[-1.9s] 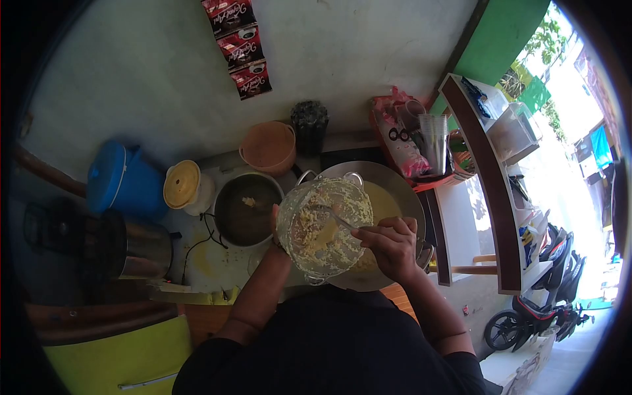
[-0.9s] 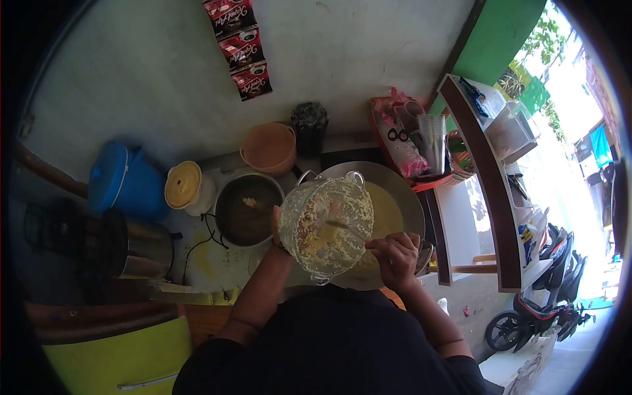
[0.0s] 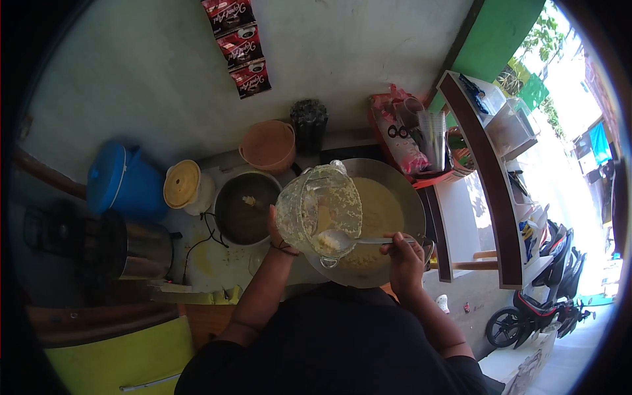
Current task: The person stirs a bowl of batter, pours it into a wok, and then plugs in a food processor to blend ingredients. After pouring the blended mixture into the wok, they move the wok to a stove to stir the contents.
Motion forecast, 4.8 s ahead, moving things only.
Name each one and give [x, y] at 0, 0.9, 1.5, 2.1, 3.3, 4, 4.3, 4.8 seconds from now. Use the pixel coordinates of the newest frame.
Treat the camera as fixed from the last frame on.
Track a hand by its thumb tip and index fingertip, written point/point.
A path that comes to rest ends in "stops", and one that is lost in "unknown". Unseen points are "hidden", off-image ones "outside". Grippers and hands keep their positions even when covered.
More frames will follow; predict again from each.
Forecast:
clear glass chopper bowl: [319, 212] [322, 225] [320, 224] [320, 225] hidden [319, 226] [318, 223] [318, 208]
metal spoon: [357, 241] [327, 240] [339, 232] [340, 221] [397, 231] [341, 231] [335, 240] [363, 230]
left hand: [266, 204]/[300, 191] [270, 204]/[318, 190] [262, 204]/[310, 189] [267, 203]/[317, 190] unknown
right hand: [401, 236]/[390, 236] [357, 262]/[347, 255] [364, 245]/[360, 237] [368, 241]/[365, 236] [420, 244]/[418, 239] [369, 244]/[364, 239] [368, 238]/[362, 237] [398, 217]/[388, 223]

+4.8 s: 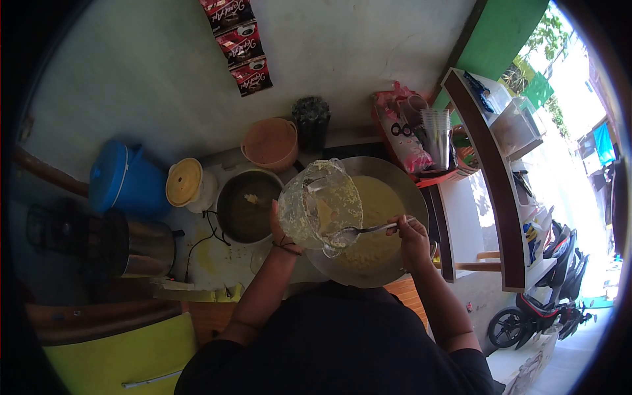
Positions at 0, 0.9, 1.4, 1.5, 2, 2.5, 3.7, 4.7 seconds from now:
clear glass chopper bowl: [320, 207] [326, 217] [328, 220] [327, 219] [317, 217] [312, 220] [238, 233] [266, 210]
metal spoon: [365, 230] [359, 212] [356, 234] [359, 234] [395, 243] [355, 218] [283, 245] [283, 245]
left hand: [270, 199]/[300, 186] [273, 202]/[310, 191] [275, 206]/[310, 196] [274, 206]/[309, 196] [262, 208]/[297, 195] [254, 215]/[289, 197] [194, 201]/[223, 204] [244, 197]/[246, 193]
right hand: [401, 217]/[391, 223] [386, 220]/[382, 216] [383, 224]/[374, 227] [391, 225]/[381, 228] [412, 256]/[408, 252] [374, 224]/[369, 221] [250, 223]/[258, 223] [269, 232]/[270, 235]

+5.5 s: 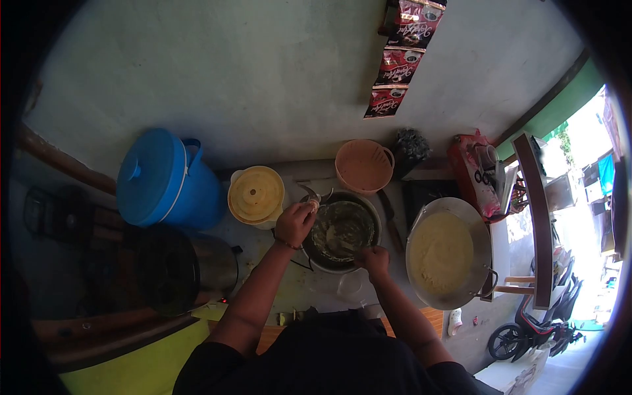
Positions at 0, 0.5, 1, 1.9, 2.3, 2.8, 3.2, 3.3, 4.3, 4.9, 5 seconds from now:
chopper blade assembly: [313, 198] [329, 218] [335, 228] stops
black power cord with plug: [298, 264] [298, 264] [298, 264] [298, 264] [298, 264] [298, 264] [298, 264] [271, 261] [238, 263] [283, 206] [288, 202]
left hand: [314, 213]/[312, 206] [337, 232]/[337, 230] [331, 258]/[330, 254] [340, 252]/[337, 248] [335, 245]/[335, 236] [311, 269]/[312, 260] [245, 306]/[238, 312] [239, 306]/[233, 315] [238, 307]/[237, 315] [255, 292]/[240, 290] [266, 268]/[250, 259]
right hand: [363, 250]/[363, 253] [362, 247]/[369, 251] [334, 265]/[338, 262] [353, 241]/[349, 234] [356, 241]/[349, 234] [337, 250]/[333, 245] [262, 295]/[262, 294] [248, 298]/[253, 300] [233, 289]/[242, 288] [259, 167]/[271, 166] [258, 161]/[271, 157]

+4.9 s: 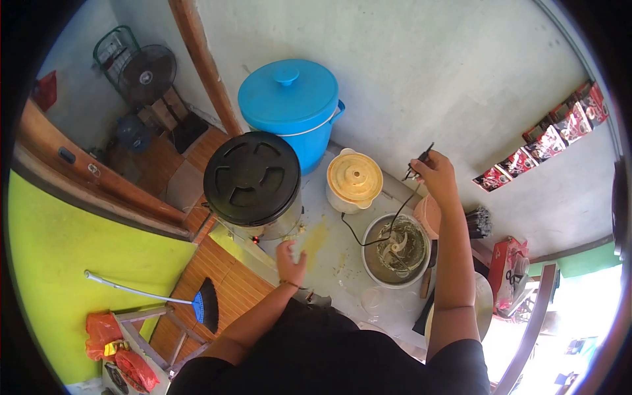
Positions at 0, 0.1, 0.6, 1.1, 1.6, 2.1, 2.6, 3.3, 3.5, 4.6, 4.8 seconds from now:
round yellow chopper lid: [354, 178] [354, 178] [354, 178] [354, 178] [354, 178] [354, 177] [384, 196] [402, 242] [406, 244] [401, 241] [401, 241]
black power cord with plug: [405, 200] [413, 200] [422, 139] [397, 166] [387, 194] [381, 178] stops
left hand: [304, 253]/[292, 242] [341, 238]/[331, 223] [410, 162]/[407, 160] [409, 191]/[397, 188] [403, 187]/[399, 188] [328, 180]/[324, 177] [355, 201]/[353, 192] [381, 252]/[383, 238] [397, 263]/[402, 250] [360, 275]/[365, 254] [355, 284]/[358, 265]
right hand: [414, 161]/[419, 167] [419, 158]/[425, 162] [443, 159]/[450, 161] [405, 205]/[405, 205] [399, 203]/[396, 198] [373, 197]/[374, 195] [403, 223]/[404, 221] [416, 271]/[420, 268] [417, 265]/[421, 262] [386, 282]/[395, 267] [386, 290]/[396, 276]

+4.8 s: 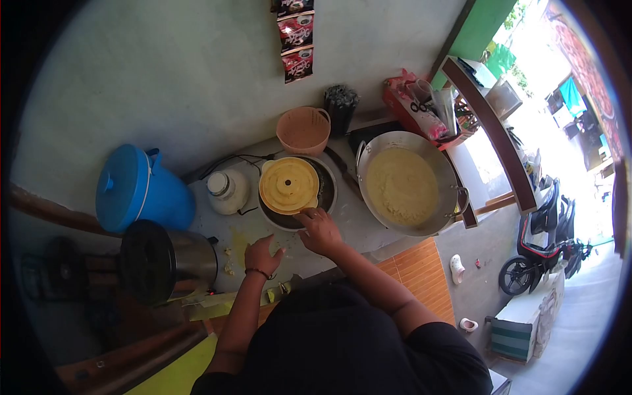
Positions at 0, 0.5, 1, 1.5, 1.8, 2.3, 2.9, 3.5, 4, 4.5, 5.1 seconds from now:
two-handled metal wok: [407, 184] [407, 184] [407, 185] [407, 186] [402, 190] [361, 241] outside outside outside outside outside
left hand: [283, 251]/[273, 236] [339, 211]/[337, 201] [357, 140]/[360, 157] [351, 150]/[354, 167] [336, 173]/[343, 189] [289, 298]/[305, 306] outside outside outside outside outside
right hand: [303, 233]/[298, 216] [363, 215]/[363, 207] [467, 194]/[469, 197] [468, 183]/[464, 197] [466, 171]/[460, 184] [422, 176]/[427, 191] [288, 380]/[309, 375] outside outside outside outside

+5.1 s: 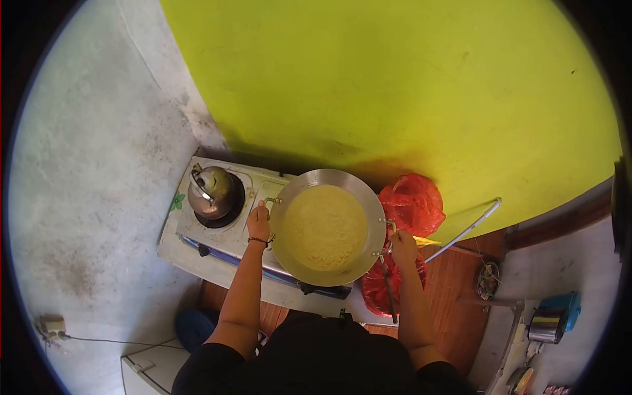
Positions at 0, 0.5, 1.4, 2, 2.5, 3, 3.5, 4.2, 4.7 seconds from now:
metal spatula with dark handle: [387, 279] [387, 279] [383, 269] [414, 267] [358, 254] [342, 255] [359, 253] [347, 254] [362, 238]
left hand: [261, 201]/[265, 218] [263, 199]/[267, 216] [284, 218]/[275, 211] [332, 279]/[330, 268] [286, 269]/[279, 260] [283, 260]/[275, 249] [279, 259]/[271, 244] stops
right hand: [392, 231]/[392, 240] [390, 229]/[390, 238] [388, 274]/[396, 277] [409, 302]/[417, 296] [357, 287]/[359, 272] [341, 286]/[341, 272] [347, 266]/[349, 257] [349, 283]/[347, 266] [357, 267]/[359, 252]

